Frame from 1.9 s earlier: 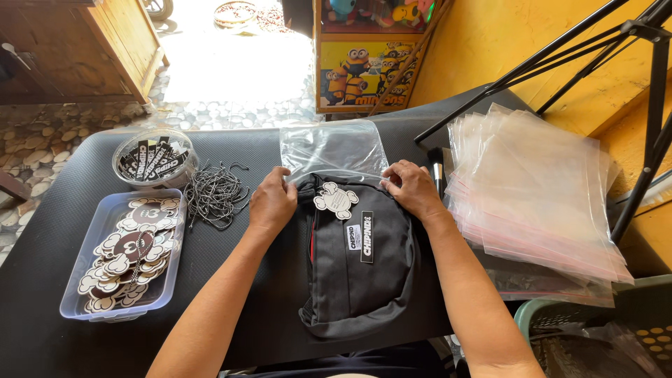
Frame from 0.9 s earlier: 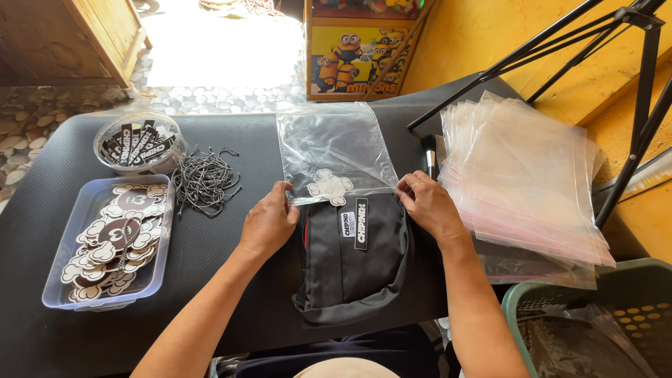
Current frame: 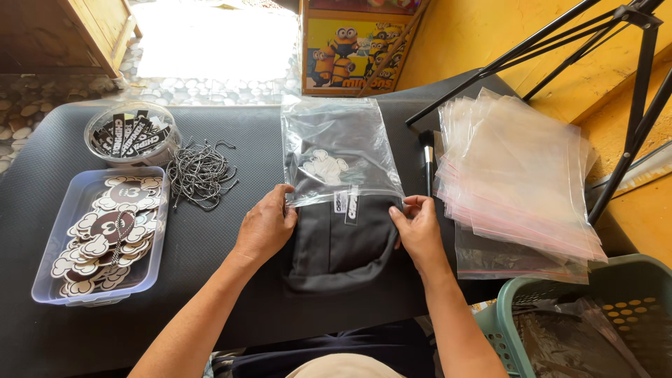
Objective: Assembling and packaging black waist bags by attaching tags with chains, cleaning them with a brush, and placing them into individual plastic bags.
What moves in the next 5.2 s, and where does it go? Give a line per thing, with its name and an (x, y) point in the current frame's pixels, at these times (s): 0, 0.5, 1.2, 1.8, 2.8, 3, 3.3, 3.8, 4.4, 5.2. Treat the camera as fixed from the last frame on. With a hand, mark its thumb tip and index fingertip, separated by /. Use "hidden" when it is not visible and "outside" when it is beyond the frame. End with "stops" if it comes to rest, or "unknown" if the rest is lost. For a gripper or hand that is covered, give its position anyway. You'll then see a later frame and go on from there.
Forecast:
black waist bag with tag: (342, 215) (335, 198) (326, 170) (325, 170) (325, 150) (330, 157) stops
clear zip plastic bag: (338, 150) (330, 147) (322, 142) (327, 159) (327, 157) (330, 164) stops
left hand: (290, 210)/(291, 190) (291, 205)/(291, 188) (290, 204)/(292, 188) (282, 221)/(284, 203) (302, 216)/(307, 201) (298, 219)/(300, 218) (307, 215)/(311, 208) (307, 213)/(309, 214) (307, 221)/(318, 217) (283, 230)/(292, 234)
right hand: (395, 209)/(407, 203) (367, 261)/(373, 241) (356, 213)/(373, 169) (348, 223)/(359, 222) (397, 196)/(389, 186) (392, 213)/(389, 197) (364, 208)/(372, 196) (393, 204)/(398, 190) (401, 211)/(402, 198) (411, 216)/(408, 211)

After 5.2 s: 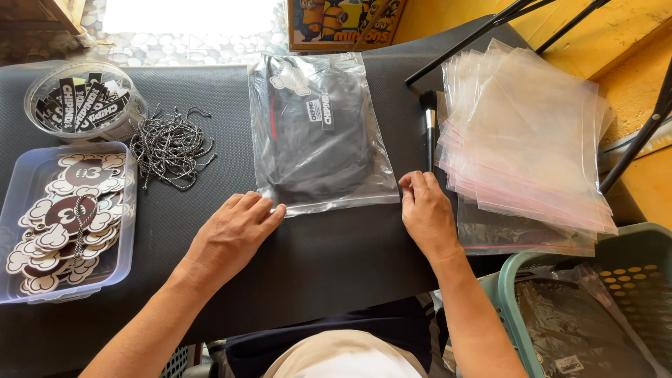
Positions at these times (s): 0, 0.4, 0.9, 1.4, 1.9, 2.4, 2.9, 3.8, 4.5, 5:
left hand: (264, 213)/(275, 217) (286, 219)/(295, 200) (330, 207)/(335, 203) (327, 204)/(333, 206) (347, 206)/(352, 201) (353, 208)/(360, 206) (355, 209)/(358, 207) (357, 208)/(359, 205) (342, 205)/(346, 203) (330, 211)/(332, 211)
right hand: (407, 190)/(403, 185) (388, 206)/(378, 190) (402, 208)/(388, 195) (398, 212)/(388, 199) (398, 213)/(389, 201) (399, 194)/(408, 201) (398, 201)/(394, 200) (399, 214)/(384, 198) (394, 221)/(379, 201) (389, 221)/(369, 199)

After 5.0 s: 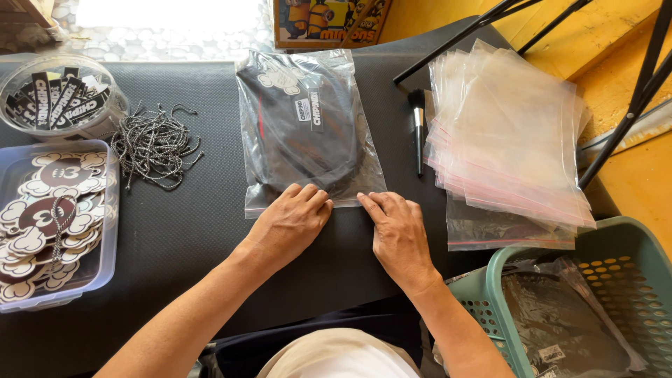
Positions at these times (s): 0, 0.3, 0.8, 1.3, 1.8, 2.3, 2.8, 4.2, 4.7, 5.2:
left hand: (321, 210)/(323, 210) (322, 210)/(324, 210) (311, 209)/(312, 209) (266, 213)/(239, 197) (249, 208)/(245, 190) (250, 209)/(246, 195) (251, 209)/(246, 199) (252, 210)/(246, 203) (248, 213)/(238, 201) (244, 215)/(237, 198)
right hand: (380, 220)/(360, 198) (376, 218)/(358, 200) (365, 218)/(347, 201) (359, 222)/(339, 204) (350, 222)/(333, 203) (341, 224)/(321, 206) (328, 226)/(312, 207) (296, 228)/(277, 211) (286, 231)/(268, 209) (279, 234)/(250, 216)

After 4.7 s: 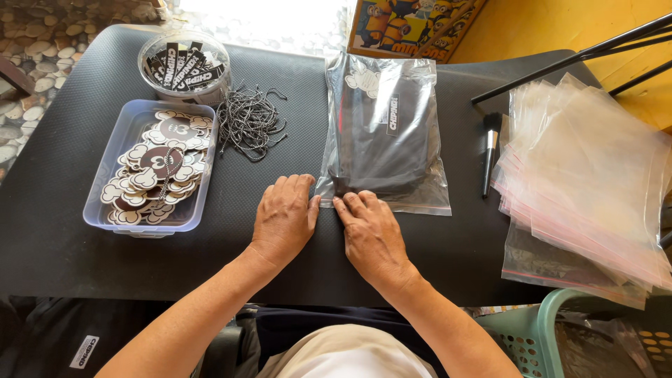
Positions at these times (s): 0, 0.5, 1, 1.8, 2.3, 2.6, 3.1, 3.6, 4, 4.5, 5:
black waist bag with tag: (382, 130) (382, 130) (382, 130) (423, 165) (429, 208) (396, 184) (367, 183) stops
clear zip plastic bag: (384, 134) (384, 135) (388, 136) (423, 173) (435, 200) (398, 173) (370, 181) stops
black makeup brush: (490, 150) (490, 150) (490, 150) (490, 150) (490, 150) (490, 150) (478, 137) (397, 152) (436, 112) (411, 208) (454, 127)
left hand: (317, 197)/(310, 184) (314, 198)/(310, 181) (327, 190)/(315, 196) (379, 190)/(365, 200) (409, 128)/(396, 122) (370, 106)/(367, 110) (328, 124)/(322, 130) (323, 120)/(322, 131) stops
right hand: (347, 221)/(334, 198) (341, 222)/(318, 200) (387, 223)/(389, 218) (482, 201)/(498, 221) (510, 130)/(505, 134) (508, 81)/(497, 99) (476, 160)/(484, 151) (428, 155)/(417, 156) (437, 125)/(445, 126) (447, 207)/(435, 210) (429, 170)/(442, 184)

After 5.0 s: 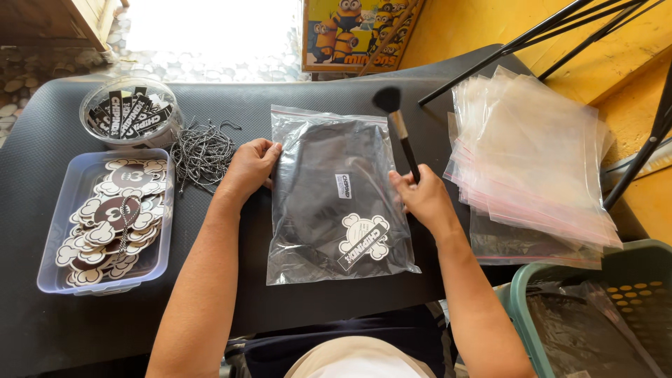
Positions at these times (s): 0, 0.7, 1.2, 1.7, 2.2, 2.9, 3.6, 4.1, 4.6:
black waist bag with tag: (334, 195) (448, 159) (343, 206) (343, 206) (343, 206) (343, 206) (343, 206) (343, 206) (379, 198)
clear zip plastic bag: (337, 195) (446, 154) (344, 206) (344, 206) (344, 206) (344, 206) (344, 206) (344, 206) (383, 198)
black makeup brush: (402, 133) (450, 41) (277, 145) (410, 133) (339, 142) (372, 213) (444, 161) (436, 159) (436, 159)
right hand: (389, 175)/(405, 186) (421, 108)/(446, 104) (320, 164)/(323, 185) (423, 144)/(426, 145) (368, 151)/(363, 145) (416, 208)/(405, 210) (463, 195)/(461, 176) (403, 196)/(413, 184) (422, 162)/(418, 151)

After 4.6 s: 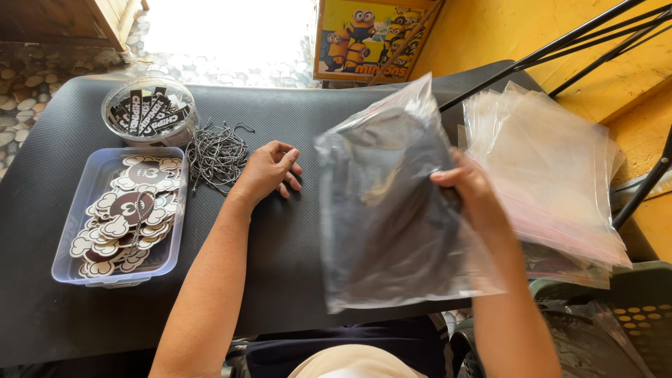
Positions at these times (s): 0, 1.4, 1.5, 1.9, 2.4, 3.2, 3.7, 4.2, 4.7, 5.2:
black waist bag with tag: (391, 205) (344, 214) (345, 214) (346, 211) (353, 194) (350, 196) (346, 188) (422, 193) (646, 323) (606, 375)
clear zip plastic bag: (395, 205) (346, 217) (347, 216) (348, 213) (354, 194) (352, 196) (345, 192) (425, 195) (646, 316) (609, 372)
left hand: (296, 150)/(294, 152) (292, 113)/(299, 121) (293, 114)/(300, 121) (294, 109)/(303, 113) (292, 116)/(285, 107) (307, 136)/(289, 114) (306, 161)/(283, 181) unknown
right hand: (434, 171)/(430, 161) (396, 128)/(391, 132) (398, 128)/(395, 129) (404, 123)/(400, 126) (397, 125)/(394, 126) (389, 143)/(394, 127) (388, 150)/(390, 136) (472, 182)/(474, 189) outside outside

